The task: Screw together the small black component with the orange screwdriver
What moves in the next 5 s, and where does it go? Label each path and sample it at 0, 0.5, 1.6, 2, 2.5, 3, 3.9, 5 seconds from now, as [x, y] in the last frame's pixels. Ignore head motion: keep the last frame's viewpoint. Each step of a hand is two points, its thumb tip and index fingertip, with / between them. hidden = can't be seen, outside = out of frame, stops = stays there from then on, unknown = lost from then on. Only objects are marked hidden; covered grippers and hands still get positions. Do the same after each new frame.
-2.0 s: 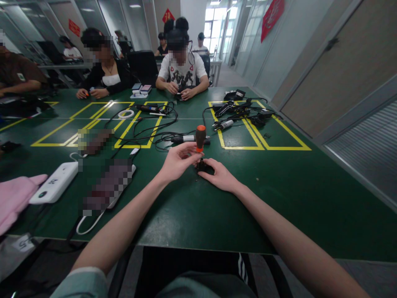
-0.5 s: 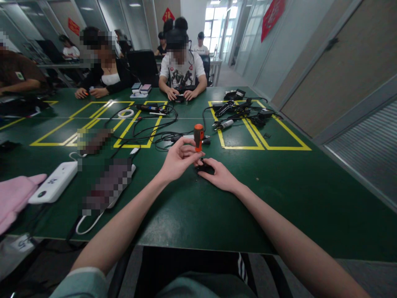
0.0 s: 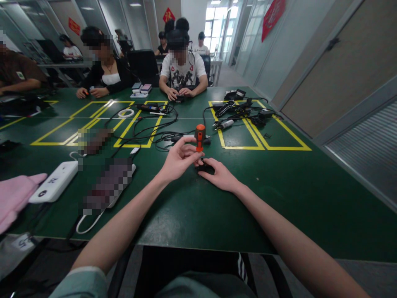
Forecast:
left hand: [205, 155]/[198, 145] [205, 156]/[203, 145] [200, 147]/[200, 149] [200, 147]/[204, 146] [203, 151]/[196, 145] [200, 147]/[196, 145] [197, 145]/[203, 145] [201, 148]/[198, 145]

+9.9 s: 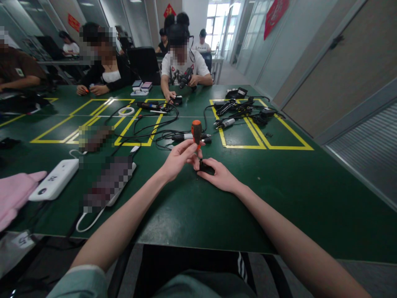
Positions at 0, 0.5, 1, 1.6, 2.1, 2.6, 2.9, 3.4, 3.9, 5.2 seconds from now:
orange and black screwdriver: [197, 139] [199, 140] [199, 140] [198, 140] [197, 142] [200, 143] [195, 141] [188, 142] [194, 140] [194, 143]
left hand: [201, 146]/[201, 147] [200, 146]/[201, 146] [203, 149]/[199, 145] [202, 149]/[199, 144] [204, 150]/[197, 147] [209, 154]/[203, 149] [208, 149]/[193, 149] [204, 140]/[189, 151] [204, 137]/[186, 112] [205, 140]/[200, 137]

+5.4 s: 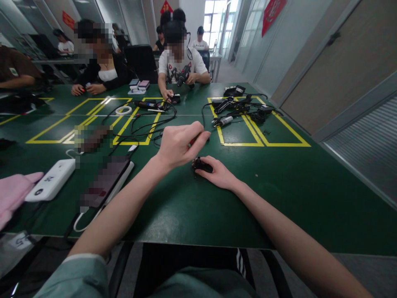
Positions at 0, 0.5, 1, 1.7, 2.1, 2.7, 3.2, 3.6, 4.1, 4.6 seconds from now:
orange and black screwdriver: [192, 142] [193, 136] [196, 134] [195, 138] [186, 136] [208, 166] [224, 225] [224, 225] [163, 132] [188, 131]
left hand: [205, 134]/[199, 141] [203, 128]/[211, 129] [208, 133]/[213, 135] [194, 116]/[200, 136] [184, 121]/[199, 142] [199, 141]/[202, 143] [226, 237]/[228, 218] [220, 221]/[219, 217] [172, 135]/[171, 132] [197, 137]/[194, 133]

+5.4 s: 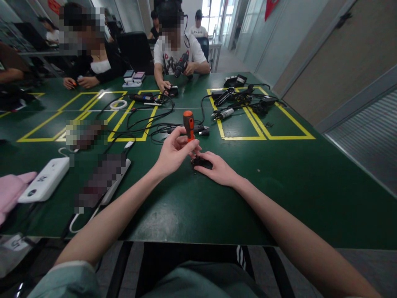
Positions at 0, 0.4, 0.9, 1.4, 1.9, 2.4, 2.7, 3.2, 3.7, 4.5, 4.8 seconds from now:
orange and black screwdriver: [190, 132] [194, 134] [193, 132] [191, 133] [198, 134] [194, 132] [197, 131] [199, 135] [198, 136] [202, 139] [202, 138]
left hand: [202, 141]/[191, 138] [209, 142]/[193, 133] [205, 138]/[189, 135] [201, 138]/[200, 108] [205, 140]/[202, 132] [202, 131]/[213, 129] [206, 129]/[215, 127] [204, 135]/[212, 133] [202, 137]/[210, 135] [206, 140]/[215, 143] [207, 140]/[210, 139]

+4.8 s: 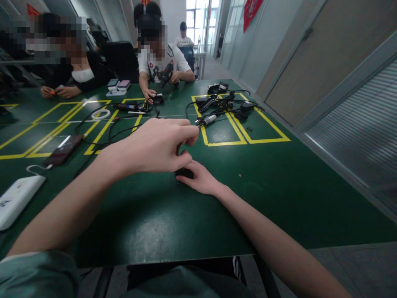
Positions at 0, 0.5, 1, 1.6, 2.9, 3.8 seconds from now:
orange and black screwdriver: [180, 149] [166, 151] [177, 158] [178, 146] [183, 146] [176, 151]
left hand: [184, 151]/[188, 150] [180, 153]/[178, 156] [180, 159]/[187, 169] [179, 150]/[195, 157] [179, 151]/[194, 154] [175, 152]/[192, 159]

